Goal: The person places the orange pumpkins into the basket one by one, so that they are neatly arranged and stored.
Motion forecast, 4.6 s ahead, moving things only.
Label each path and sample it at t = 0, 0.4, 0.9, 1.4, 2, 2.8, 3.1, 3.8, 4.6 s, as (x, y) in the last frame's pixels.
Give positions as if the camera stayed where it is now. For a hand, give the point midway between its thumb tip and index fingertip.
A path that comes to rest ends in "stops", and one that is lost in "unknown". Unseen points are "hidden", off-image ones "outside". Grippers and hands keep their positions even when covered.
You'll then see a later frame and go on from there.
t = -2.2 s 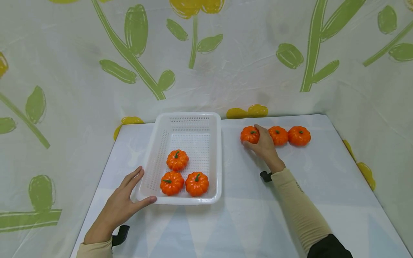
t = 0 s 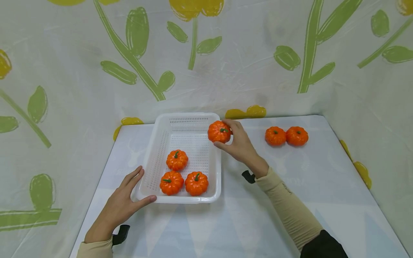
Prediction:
small orange pumpkin: (219, 133) (214, 131) (206, 134) (202, 136) (196, 146) (198, 160) stops
right hand: (217, 131) (211, 131) (203, 133) (199, 136) (192, 148) (195, 161) (194, 162) (193, 160) (198, 145)

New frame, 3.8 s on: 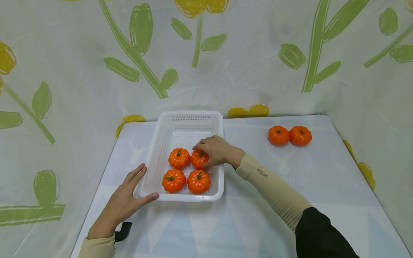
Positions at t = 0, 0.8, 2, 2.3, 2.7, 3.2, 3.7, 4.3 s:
small orange pumpkin: (301, 135) (301, 135) (301, 135) (301, 135) (300, 135) (300, 134) (300, 134) (296, 124)
right hand: (196, 159) (201, 144) (275, 126) (290, 127) (299, 129) (299, 132) (299, 132) (295, 122)

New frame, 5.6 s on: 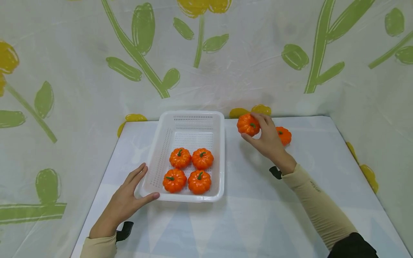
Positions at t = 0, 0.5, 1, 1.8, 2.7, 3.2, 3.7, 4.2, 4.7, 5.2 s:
small orange pumpkin: (248, 125) (237, 126) (223, 125) (209, 127) (197, 123) (189, 121) (184, 126) (186, 132) (185, 134) (184, 138)
right hand: (246, 125) (233, 126) (219, 126) (205, 127) (193, 122) (184, 120) (180, 124) (182, 131) (182, 134) (182, 136)

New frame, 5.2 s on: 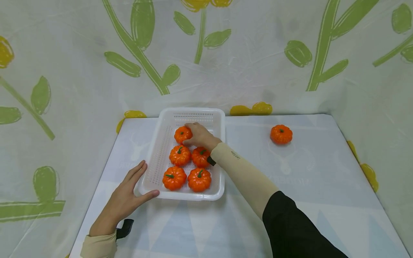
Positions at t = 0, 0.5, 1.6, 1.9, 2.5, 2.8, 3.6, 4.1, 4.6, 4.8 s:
right hand: (182, 134) (181, 134) (201, 116) (218, 116) (258, 118) (272, 122) (280, 131) stops

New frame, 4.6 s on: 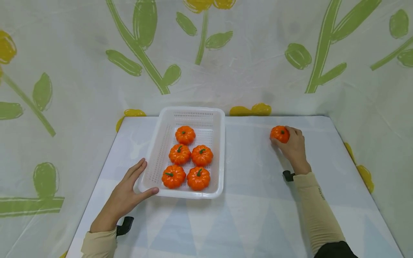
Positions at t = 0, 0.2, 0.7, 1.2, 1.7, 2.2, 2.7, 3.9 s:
small orange pumpkin: (280, 135) (278, 133) (259, 129) (234, 125) (216, 123) (208, 118) (204, 124) (206, 137)
right hand: (280, 133) (277, 132) (259, 128) (233, 126) (214, 124) (205, 120) (200, 125) (204, 130)

